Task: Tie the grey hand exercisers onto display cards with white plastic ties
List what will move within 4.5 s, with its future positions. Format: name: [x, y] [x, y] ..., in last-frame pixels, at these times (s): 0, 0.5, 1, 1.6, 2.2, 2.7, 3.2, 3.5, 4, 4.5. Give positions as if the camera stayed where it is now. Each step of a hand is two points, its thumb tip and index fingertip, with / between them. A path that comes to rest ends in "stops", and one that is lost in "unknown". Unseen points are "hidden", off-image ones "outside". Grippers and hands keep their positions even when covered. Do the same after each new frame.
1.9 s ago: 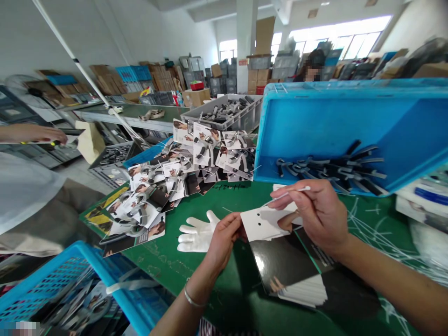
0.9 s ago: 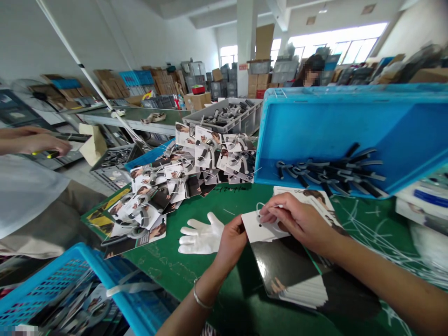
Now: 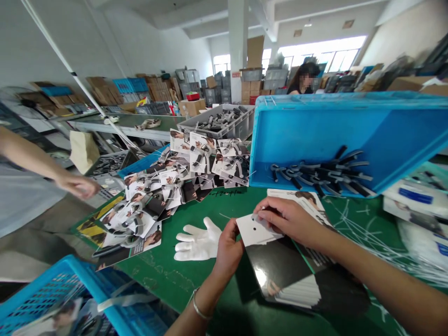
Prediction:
printed display card: [272, 250] [272, 250] [273, 251] [272, 249] [276, 252] [309, 238] [311, 245] stops
grey hand exerciser: hidden hidden hidden hidden hidden hidden hidden [333, 209] [317, 239] [317, 240]
white plastic tie: [258, 217] hidden hidden hidden hidden [264, 242] [269, 248] stops
white plastic tie: hidden hidden hidden hidden hidden [296, 222] [296, 222] [298, 220] [302, 217] [306, 214]
left hand: [255, 236]/[250, 226] [247, 230]/[247, 225] [244, 248]/[254, 244] [256, 237]/[254, 228] [245, 212]/[248, 217] [282, 252]/[268, 267] [262, 238]/[259, 249] [282, 206]/[280, 191] [287, 219]/[292, 219] [310, 219]/[309, 219]
right hand: [260, 212]/[258, 217] [260, 213]/[255, 217] [262, 214]/[254, 216] [259, 227]/[252, 223] [268, 218]/[267, 220] [327, 193]/[328, 192] unknown

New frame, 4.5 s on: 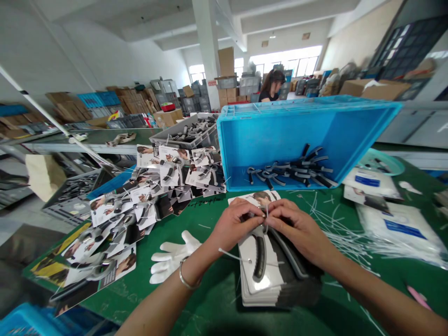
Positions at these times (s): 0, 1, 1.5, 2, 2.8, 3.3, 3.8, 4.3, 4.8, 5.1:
grey hand exerciser: [272, 239] [272, 239] [267, 230] [264, 234] [266, 239] [271, 236] stops
white plastic tie: [234, 256] [234, 256] [242, 259] [250, 261] [266, 255] stops
white plastic tie: [267, 215] [266, 220] [259, 230] hidden hidden hidden hidden hidden hidden hidden
left hand: [266, 219]/[265, 219] [265, 223]/[268, 224] [283, 265]/[278, 267] [243, 265]/[244, 261] [263, 259]/[267, 254] [262, 258]/[265, 256] [264, 259]/[266, 258] [265, 260]/[267, 260] [264, 259]/[266, 259] [262, 257]/[262, 257]
right hand: [269, 219]/[270, 227] [269, 224]/[270, 234] [264, 222]/[259, 217] [262, 273]/[262, 268] [269, 260]/[274, 259] [271, 260]/[270, 262] [278, 255]/[276, 261] [276, 256]/[277, 264] [274, 262]/[274, 269] [279, 260]/[273, 258]

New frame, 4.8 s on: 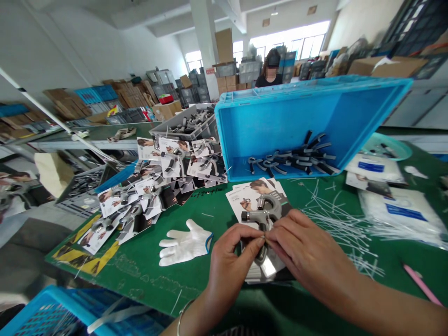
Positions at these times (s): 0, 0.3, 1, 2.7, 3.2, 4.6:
printed display card: hidden hidden hidden [269, 233] [262, 223] [265, 222]
grey hand exerciser: [268, 218] [268, 219] [269, 218] [107, 250] stops
white plastic tie: hidden hidden hidden hidden [303, 194] [259, 181]
left hand: [262, 239]/[264, 239] [260, 237]/[260, 237] [261, 245]/[265, 244] [187, 231]/[180, 222] [244, 213]/[237, 201] [224, 229]/[222, 215]
right hand: [272, 241]/[271, 248] [276, 239]/[271, 238] [269, 242]/[270, 244] [285, 211]/[286, 206] [307, 195]/[306, 200] [249, 189]/[248, 195]

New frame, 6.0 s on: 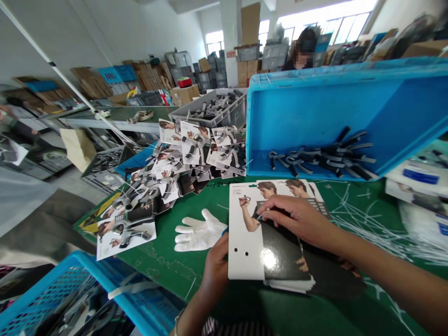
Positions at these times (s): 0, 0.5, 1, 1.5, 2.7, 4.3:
printed display card: [267, 231] [268, 234] [263, 230] [263, 229] [273, 222] [273, 221]
white plastic tie: hidden hidden hidden hidden [268, 186] [249, 221]
right hand: [264, 213]/[259, 215] [264, 210]/[254, 213] [259, 223]/[257, 224] [334, 185]/[324, 181] [253, 195]/[254, 199] [253, 222]/[243, 228]

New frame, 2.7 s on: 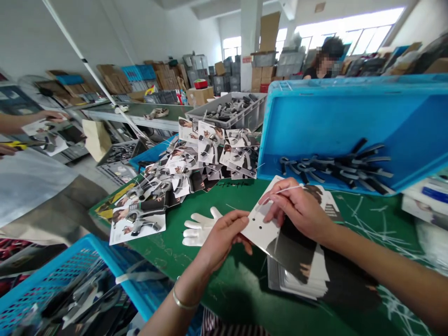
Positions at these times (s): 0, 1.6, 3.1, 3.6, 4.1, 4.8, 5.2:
printed display card: [283, 226] [286, 227] [318, 241] stops
grey hand exerciser: hidden hidden [326, 166] [313, 202] [308, 232] [309, 239] [309, 240]
white plastic tie: hidden hidden [327, 248] [327, 248] [323, 234] [317, 217] [317, 218]
white plastic tie: [286, 189] [263, 221] [274, 239] stops
left hand: [248, 219]/[255, 218] [260, 236]/[257, 226] [264, 226]/[259, 213] [302, 202]/[303, 179] [301, 205]/[309, 205] [317, 216]/[319, 214] [320, 218]/[320, 217]
right hand: [271, 196]/[271, 200] [268, 223]/[258, 227] [316, 166]/[316, 172] [378, 220]/[360, 226] [363, 262]/[349, 250] [326, 225]/[319, 235] [323, 226]/[317, 237]

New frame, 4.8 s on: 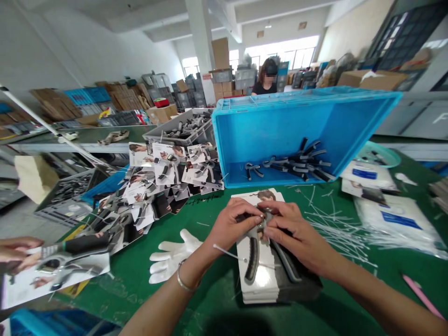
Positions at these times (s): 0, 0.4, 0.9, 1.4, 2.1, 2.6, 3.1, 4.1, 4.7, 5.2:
printed display card: [272, 245] [272, 245] [272, 245] [272, 245] [272, 245] [272, 245] [272, 245] [272, 245] [272, 245] [267, 235]
grey hand exerciser: [269, 241] [269, 242] [269, 240] [268, 237] [268, 240] [263, 236] [269, 236] [272, 237] [272, 237] [266, 230]
white plastic tie: [265, 220] [264, 222] [264, 218] [258, 224] [255, 227] hidden hidden hidden hidden hidden
white plastic tie: [230, 253] [230, 253] [230, 253] hidden hidden [225, 261] [267, 257] [265, 258] [267, 263] [252, 259]
left hand: [262, 220]/[264, 218] [263, 223]/[264, 221] [264, 223]/[266, 225] [282, 271]/[280, 275] [272, 291]/[257, 259] [224, 265]/[225, 259] [263, 262]/[264, 258] [264, 264]/[263, 265] [264, 261]/[265, 274] [259, 267]/[253, 241]
right hand: [267, 228]/[265, 239] [265, 230]/[264, 241] [266, 224]/[266, 237] [269, 223]/[256, 212] [272, 231]/[263, 227] [262, 272]/[264, 270] [277, 267]/[276, 269] [275, 264]/[272, 265] [275, 264]/[278, 269] [269, 274]/[267, 282]

